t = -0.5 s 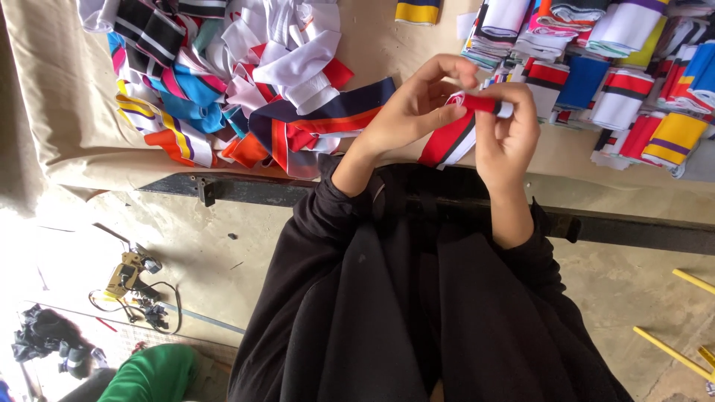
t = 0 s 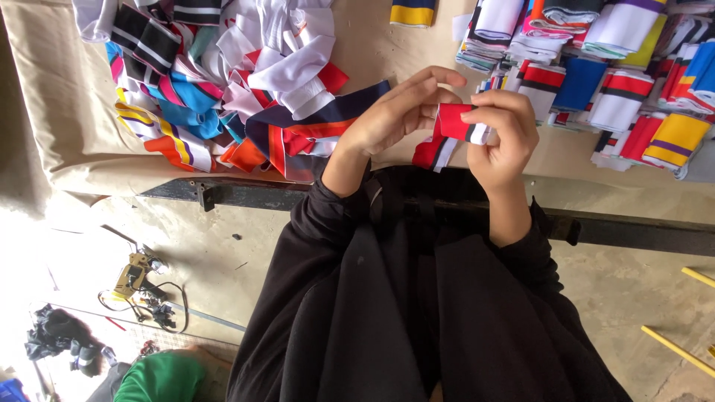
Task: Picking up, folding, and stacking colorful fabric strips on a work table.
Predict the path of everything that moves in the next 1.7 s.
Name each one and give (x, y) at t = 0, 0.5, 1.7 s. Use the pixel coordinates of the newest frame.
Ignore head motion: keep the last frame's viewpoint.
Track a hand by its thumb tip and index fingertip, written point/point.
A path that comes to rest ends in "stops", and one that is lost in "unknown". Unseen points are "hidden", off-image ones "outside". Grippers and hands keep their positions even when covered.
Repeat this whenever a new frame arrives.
left hand: (435, 82)/(463, 86) (440, 92)/(458, 72) (439, 105)/(459, 95)
right hand: (482, 111)/(468, 113) (470, 131)/(486, 87) (463, 111)/(450, 120)

